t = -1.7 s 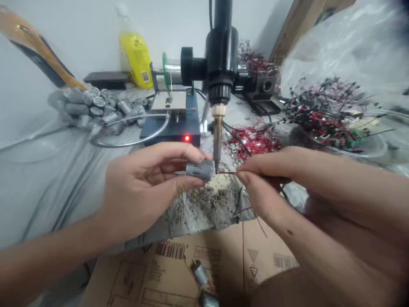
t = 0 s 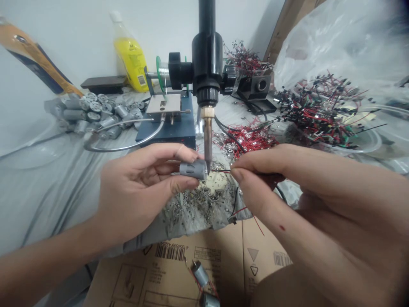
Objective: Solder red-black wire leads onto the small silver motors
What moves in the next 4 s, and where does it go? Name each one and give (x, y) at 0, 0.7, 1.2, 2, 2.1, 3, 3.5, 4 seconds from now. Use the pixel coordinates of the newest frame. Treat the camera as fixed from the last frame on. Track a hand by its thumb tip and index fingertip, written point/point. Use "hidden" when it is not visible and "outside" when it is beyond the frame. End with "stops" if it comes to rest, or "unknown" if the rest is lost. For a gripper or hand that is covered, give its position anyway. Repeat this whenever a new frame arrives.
small silver motor: (192, 170) (193, 170) (192, 170) (184, 171) (183, 172) (174, 173) (184, 174) (193, 181)
red-black wire lead with small switch: (238, 206) (237, 205) (237, 205) (232, 208) (230, 209) (236, 214) (258, 208) (323, 224)
left hand: (201, 177)/(201, 160) (203, 179)/(197, 158) (200, 180)/(197, 160) (203, 181)/(195, 164) (201, 182)/(195, 165) (194, 182)/(190, 167) (195, 182)/(194, 170) (192, 185)/(197, 176)
right hand: (250, 174)/(244, 192) (241, 173)/(234, 187) (243, 172)/(236, 189) (239, 172)/(232, 186) (237, 171)/(232, 185) (251, 180)/(247, 195) (282, 173)/(277, 183) unknown

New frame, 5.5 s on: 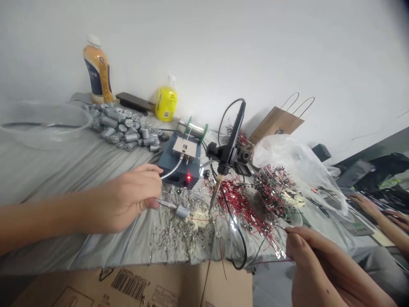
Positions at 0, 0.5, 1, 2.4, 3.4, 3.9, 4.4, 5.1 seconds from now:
red-black wire lead with small switch: hidden hidden (259, 239) (253, 238) (249, 235) (256, 241) (254, 238) (265, 246)
flexible metal solder feed tube: (152, 183) (152, 185) (153, 185) (153, 184) (154, 185) (153, 183) (152, 184) (153, 158)
left hand: (151, 196)/(145, 213) (152, 193)/(143, 212) (159, 194)/(142, 208) (163, 197)/(143, 211) (159, 195)/(146, 210) (161, 197)/(145, 213) (164, 199)/(144, 213) (159, 140)/(147, 172)

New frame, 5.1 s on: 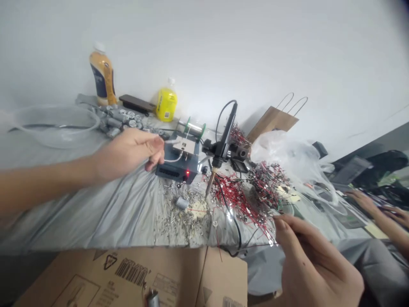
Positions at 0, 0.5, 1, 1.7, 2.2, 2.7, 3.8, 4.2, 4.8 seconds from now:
small silver motor: (182, 203) (182, 203) (186, 201) (194, 199) stops
red-black wire lead with small switch: (256, 231) (248, 233) (239, 228) (217, 219) (215, 218) (216, 220) (213, 220) stops
left hand: (161, 137)/(150, 166) (176, 204)/(184, 201) unknown
right hand: (275, 223)/(281, 220) (267, 218)/(263, 220) (253, 215)/(249, 219) (230, 204)/(226, 209) (228, 205)/(223, 209) (227, 207)/(222, 210) (223, 205)/(218, 210) stops

